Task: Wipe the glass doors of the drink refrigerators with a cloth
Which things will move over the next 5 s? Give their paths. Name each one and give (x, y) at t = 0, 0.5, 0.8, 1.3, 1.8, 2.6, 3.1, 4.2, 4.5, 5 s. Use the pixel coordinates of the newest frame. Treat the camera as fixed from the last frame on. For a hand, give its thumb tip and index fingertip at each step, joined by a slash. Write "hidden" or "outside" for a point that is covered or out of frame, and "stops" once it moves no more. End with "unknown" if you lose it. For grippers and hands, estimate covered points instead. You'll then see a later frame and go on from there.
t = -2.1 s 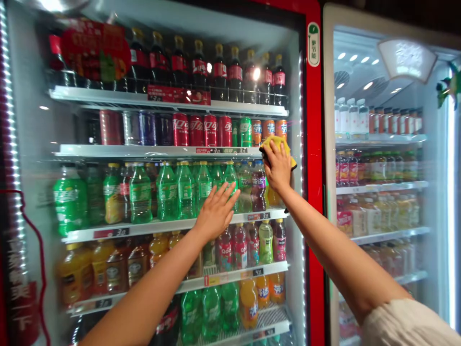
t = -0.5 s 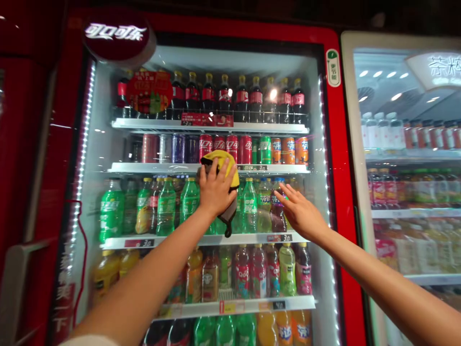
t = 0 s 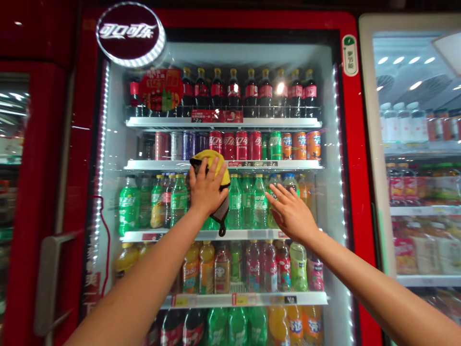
yellow and gray cleaning cloth: (212, 180) (185, 179) (208, 200) (188, 205) (165, 206) (108, 213) (89, 226) (131, 201) (135, 166) (151, 163)
left hand: (228, 189)/(228, 166) (201, 187)/(201, 163) (217, 218)/(228, 197) (196, 221)/(206, 199) (178, 218)/(183, 195) (129, 214)/(121, 191) (108, 221)/(95, 202) (146, 210)/(154, 190) (152, 168)/(148, 148) (171, 162)/(164, 143)
right hand: (273, 208)/(264, 195) (251, 209)/(241, 197) (235, 205)/(224, 191) (213, 213)/(203, 199) (195, 208)/(188, 194) (174, 213)/(167, 202) (173, 216)/(159, 201) (177, 215)/(155, 202) (180, 217)/(160, 206) (221, 205)/(205, 193)

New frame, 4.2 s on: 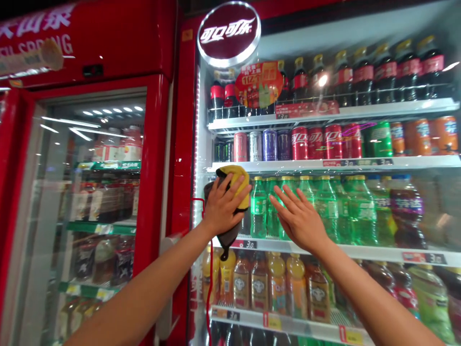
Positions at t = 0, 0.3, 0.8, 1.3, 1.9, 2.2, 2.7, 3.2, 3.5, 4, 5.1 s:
yellow and gray cleaning cloth: (230, 196) (232, 160) (249, 156) (257, 165) (271, 163) (320, 190) (348, 167) (350, 149) (374, 190) (415, 185) outside
left hand: (243, 207)/(251, 186) (248, 161)/(244, 141) (268, 155)/(261, 134) (276, 171)/(271, 148) (289, 167)/(282, 145) (332, 208)/(348, 183) (364, 180)/(374, 152) (370, 154)/(372, 126) (385, 210)/(407, 187) (434, 208)/outside outside
right hand: (280, 214)/(269, 197) (286, 216)/(271, 202) (334, 204)/(325, 188) (343, 213)/(331, 198) (377, 213)/(359, 201) (380, 215)/(365, 203) (421, 207)/(415, 191) outside outside outside outside

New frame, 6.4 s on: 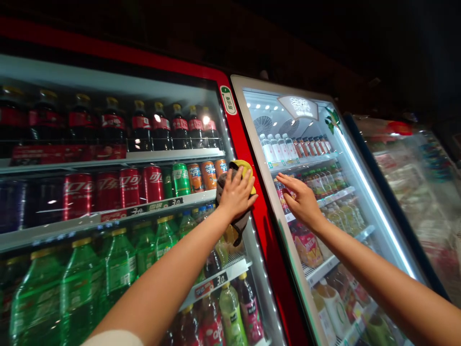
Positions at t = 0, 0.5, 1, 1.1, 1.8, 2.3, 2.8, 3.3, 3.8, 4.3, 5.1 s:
yellow and gray cleaning cloth: (237, 188) (218, 192) (178, 201) (186, 204) (114, 194) (76, 220) outside outside outside outside hidden
left hand: (256, 192)/(254, 175) (236, 194)/(236, 176) (203, 204)/(201, 181) (206, 216)/(210, 192) (140, 199)/(141, 173) (103, 227)/(110, 195) (28, 256)/(38, 215) outside outside outside outside
right hand: (283, 191)/(271, 177) (261, 192)/(247, 178) (234, 187)/(231, 172) (229, 186)/(230, 171) (203, 194)/(209, 175) (156, 210)/(151, 183) (109, 234)/(89, 205) (46, 260)/(2, 239) outside outside outside

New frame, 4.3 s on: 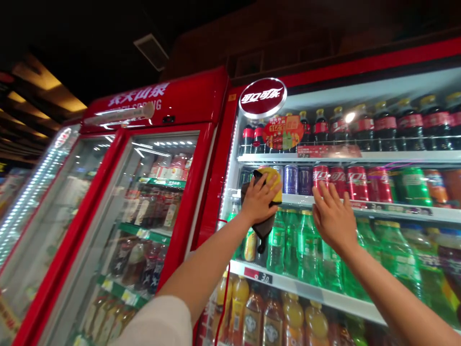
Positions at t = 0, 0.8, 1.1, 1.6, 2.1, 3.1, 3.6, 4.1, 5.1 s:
yellow and gray cleaning cloth: (264, 195) (219, 187) (217, 189) (216, 207) (214, 218) (338, 223) (452, 254) outside outside
left hand: (275, 205)/(281, 184) (230, 189)/(227, 172) (228, 193)/(229, 177) (225, 212)/(227, 192) (226, 222)/(225, 200) (362, 236)/(368, 206) outside outside outside
right hand: (311, 205)/(311, 184) (316, 207)/(312, 186) (314, 205)/(311, 186) (297, 217)/(297, 194) (264, 243)/(251, 224) outside/(439, 269) outside outside unknown

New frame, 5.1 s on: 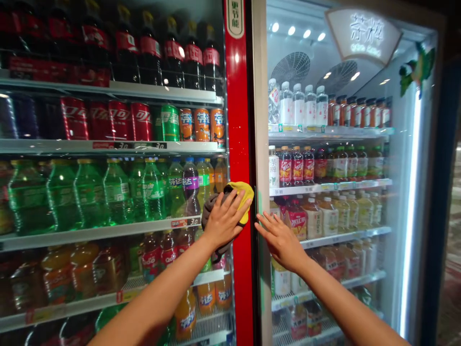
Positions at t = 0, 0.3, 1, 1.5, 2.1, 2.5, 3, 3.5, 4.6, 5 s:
yellow and gray cleaning cloth: (230, 209) (227, 186) (230, 222) (234, 256) (268, 299) (269, 315) outside outside hidden hidden
white-framed glass refrigerator door: (339, 187) (339, 187) (348, 192) (354, 194) (350, 202) (365, 217) (385, 229) outside outside outside
left hand: (241, 220)/(251, 199) (240, 199)/(244, 174) (235, 227)/(246, 211) (232, 255)/(244, 234) (264, 283)/(268, 259) (271, 294)/(277, 282) (311, 331)/(317, 301) outside unknown
right hand: (274, 241)/(254, 224) (262, 245)/(252, 242) (254, 229)/(254, 229) (253, 227)/(253, 230) (260, 235)/(263, 238) (276, 253)/(281, 256) (330, 322)/(348, 326) outside unknown

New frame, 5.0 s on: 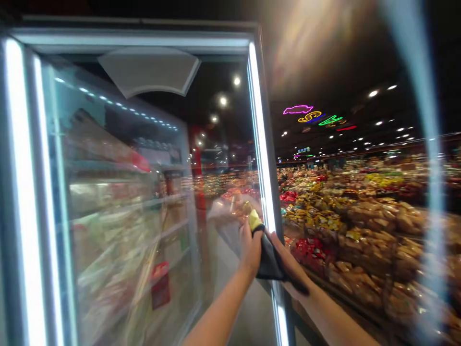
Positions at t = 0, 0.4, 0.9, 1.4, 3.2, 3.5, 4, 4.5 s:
yellow and gray cleaning cloth: (265, 248) (261, 182) (236, 146) (240, 124) (227, 122) (212, 129) (188, 126) (170, 134)
white-framed glass refrigerator door: (155, 211) (143, 187) (157, 171) (147, 175) stops
left hand: (260, 232)/(256, 217) (230, 199)/(235, 184) (212, 164)/(215, 152) (208, 158)/(210, 146) (190, 155)/(192, 145) (179, 158)/(182, 147) (161, 159)/(165, 150) (141, 162)/(145, 150)
right hand: (270, 232)/(255, 236) (260, 182)/(269, 173) (234, 161)/(234, 147) (234, 127)/(233, 118) (217, 121)/(214, 110) (206, 135)/(202, 127) (187, 133)/(181, 128) (168, 140)/(161, 134)

